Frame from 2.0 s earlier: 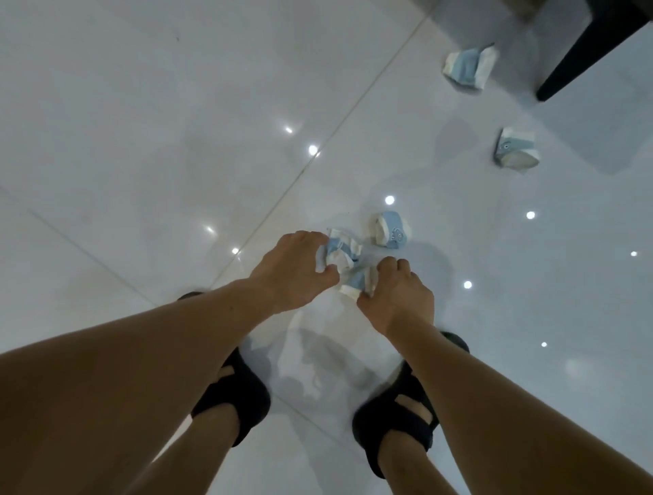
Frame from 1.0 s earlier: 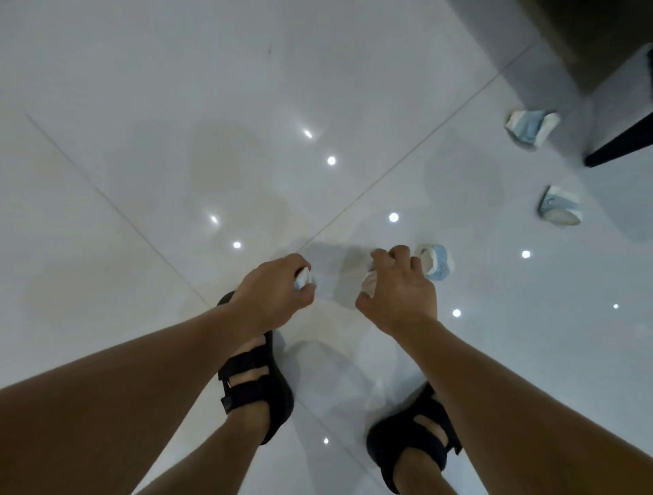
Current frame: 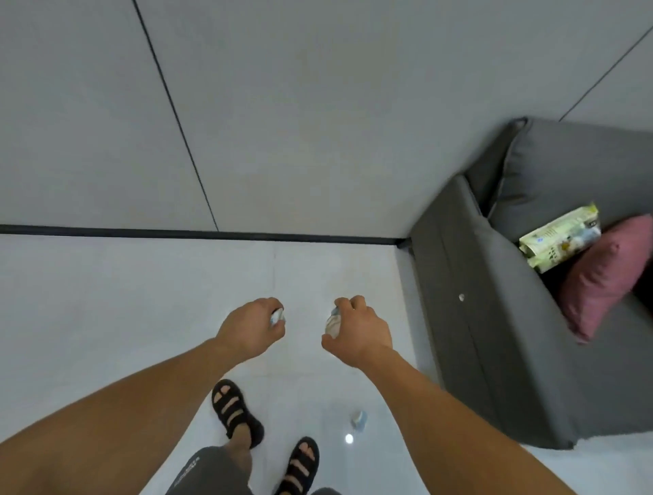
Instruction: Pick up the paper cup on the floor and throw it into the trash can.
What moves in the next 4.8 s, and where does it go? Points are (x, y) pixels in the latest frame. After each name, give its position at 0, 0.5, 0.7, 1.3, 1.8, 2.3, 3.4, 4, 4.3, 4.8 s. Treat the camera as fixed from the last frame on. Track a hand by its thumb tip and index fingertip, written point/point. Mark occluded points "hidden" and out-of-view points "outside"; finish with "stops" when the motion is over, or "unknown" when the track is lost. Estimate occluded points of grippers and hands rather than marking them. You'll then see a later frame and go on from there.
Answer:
crumpled blue and white paper cup: (276, 316) outside outside outside outside outside outside outside hidden hidden
crumpled blue and white paper cup: (334, 322) (67, 337) outside outside outside outside outside outside hidden hidden
left hand: (281, 320)/(279, 323) outside outside outside outside outside outside outside outside outside
right hand: (324, 335)/(336, 304) (51, 362)/(64, 311) outside outside outside outside outside outside outside outside

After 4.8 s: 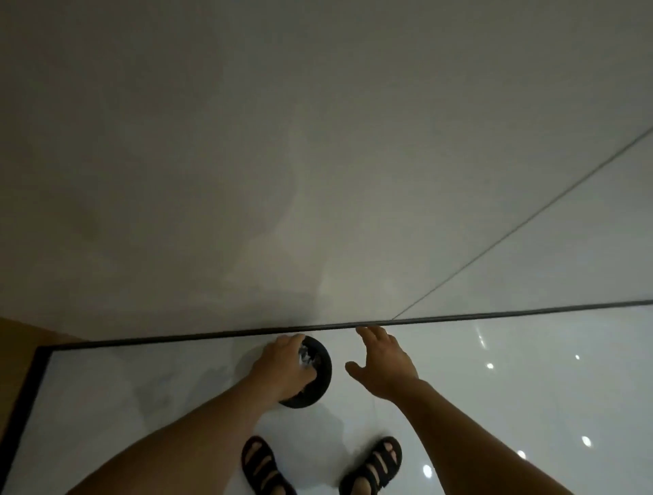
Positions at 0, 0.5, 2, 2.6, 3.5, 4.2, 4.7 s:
left hand: (316, 366)/(301, 331) (588, 421)/(569, 363) outside outside outside outside outside
right hand: (343, 360)/(358, 322) (619, 456)/(637, 412) outside outside outside outside outside

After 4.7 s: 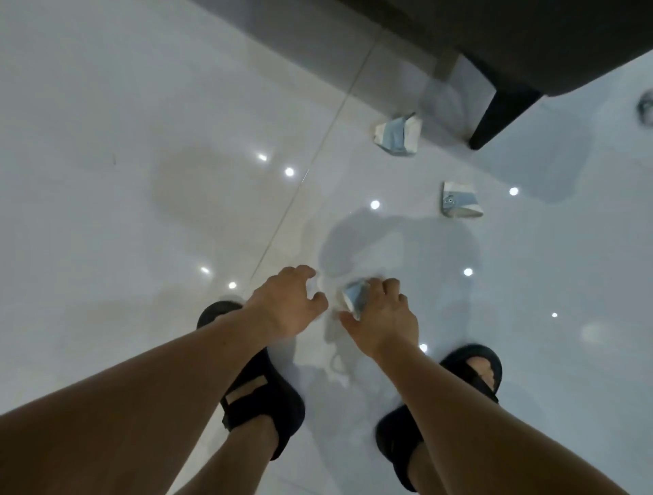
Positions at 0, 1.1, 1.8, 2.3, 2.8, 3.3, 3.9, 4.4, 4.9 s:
crumpled blue and white paper cup: (356, 297) (352, 240) hidden hidden hidden hidden hidden hidden hidden
crumpled blue and white paper cup: (461, 200) (421, 245) hidden hidden hidden hidden hidden hidden hidden
left hand: (325, 290)/(313, 265) (356, 248)/(345, 241) unknown
right hand: (339, 307)/(374, 279) (410, 259)/(427, 212) unknown

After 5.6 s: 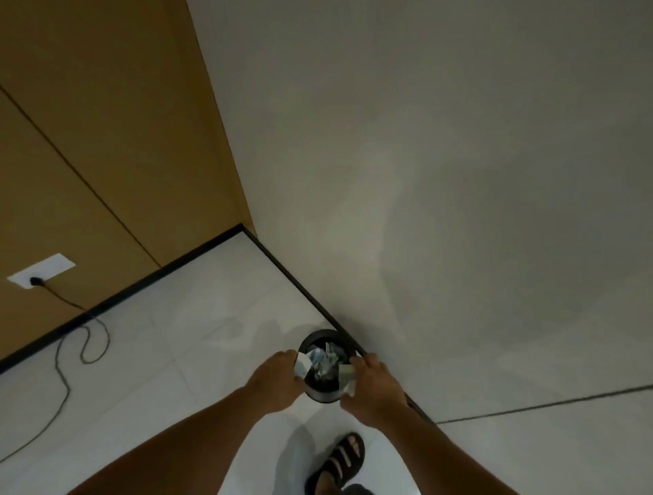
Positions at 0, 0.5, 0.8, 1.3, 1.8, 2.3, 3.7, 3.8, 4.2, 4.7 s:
crumpled blue and white paper cup: (302, 365) (321, 330) (323, 345) hidden hidden hidden hidden hidden hidden hidden
crumpled blue and white paper cup: (347, 379) (343, 344) (336, 355) hidden hidden hidden hidden hidden hidden hidden
left hand: (303, 376)/(297, 364) (320, 339)/(317, 334) (323, 355)/(326, 344) (324, 336)/(330, 319) (351, 351)/(367, 332) outside unknown
right hand: (340, 393)/(351, 354) (334, 350)/(348, 335) (327, 361)/(343, 349) (335, 356)/(361, 348) (372, 408)/(417, 410) outside unknown

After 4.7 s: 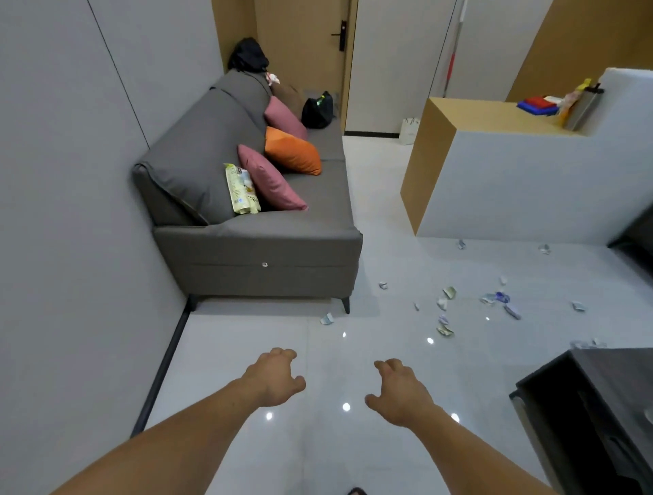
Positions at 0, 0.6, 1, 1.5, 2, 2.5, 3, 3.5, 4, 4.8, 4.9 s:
crumpled blue and white paper cup: (326, 319) (326, 319) (326, 319) (326, 328) (370, 295) (403, 284) (391, 273) (375, 288) (403, 259) (489, 208) (505, 216)
crumpled blue and white paper cup: (384, 285) (384, 285) (384, 285) (384, 285) (384, 285) (384, 285) (384, 285) (382, 288) (418, 267) (500, 230) (513, 237)
left hand: (303, 376)/(293, 347) (311, 291)/(303, 285) (313, 311)/(307, 306) (315, 324)/(309, 320) (375, 295)/(373, 296) (407, 287)/(403, 286) (394, 275)/(390, 274) (378, 290)/(373, 287) (405, 260)/(402, 259) (487, 209)/(491, 209) (501, 216)/(508, 217)
right hand: (366, 393)/(377, 359) (344, 299)/(350, 286) (332, 312)/(333, 299) (328, 330)/(328, 322) (366, 303)/(370, 291) (414, 294)/(421, 285) (406, 276)/(410, 270) (385, 291)/(380, 282) (418, 266)/(417, 262) (497, 224)/(510, 226) (511, 231)/(527, 234)

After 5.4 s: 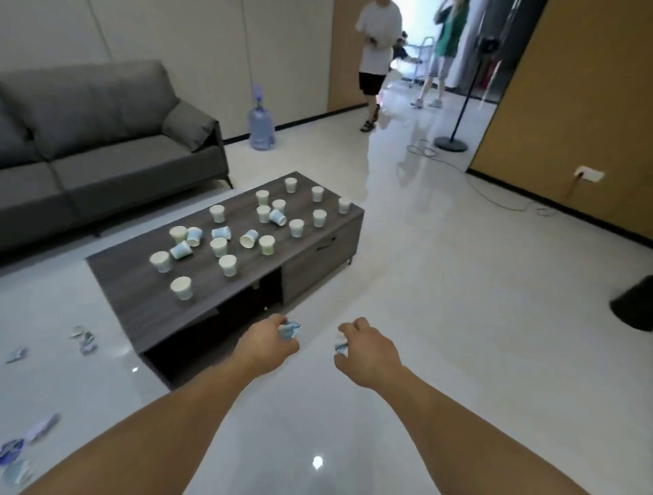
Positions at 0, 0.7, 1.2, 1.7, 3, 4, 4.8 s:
crumpled blue and white paper cup: (289, 330) (532, 269) (651, 247) outside outside hidden hidden
crumpled blue and white paper cup: (342, 348) (571, 306) outside outside outside hidden hidden
left hand: (296, 341)/(289, 322) (536, 275)/(529, 264) outside/(647, 244) outside outside outside outside
right hand: (337, 350)/(341, 325) (567, 304)/(573, 295) outside outside outside outside outside

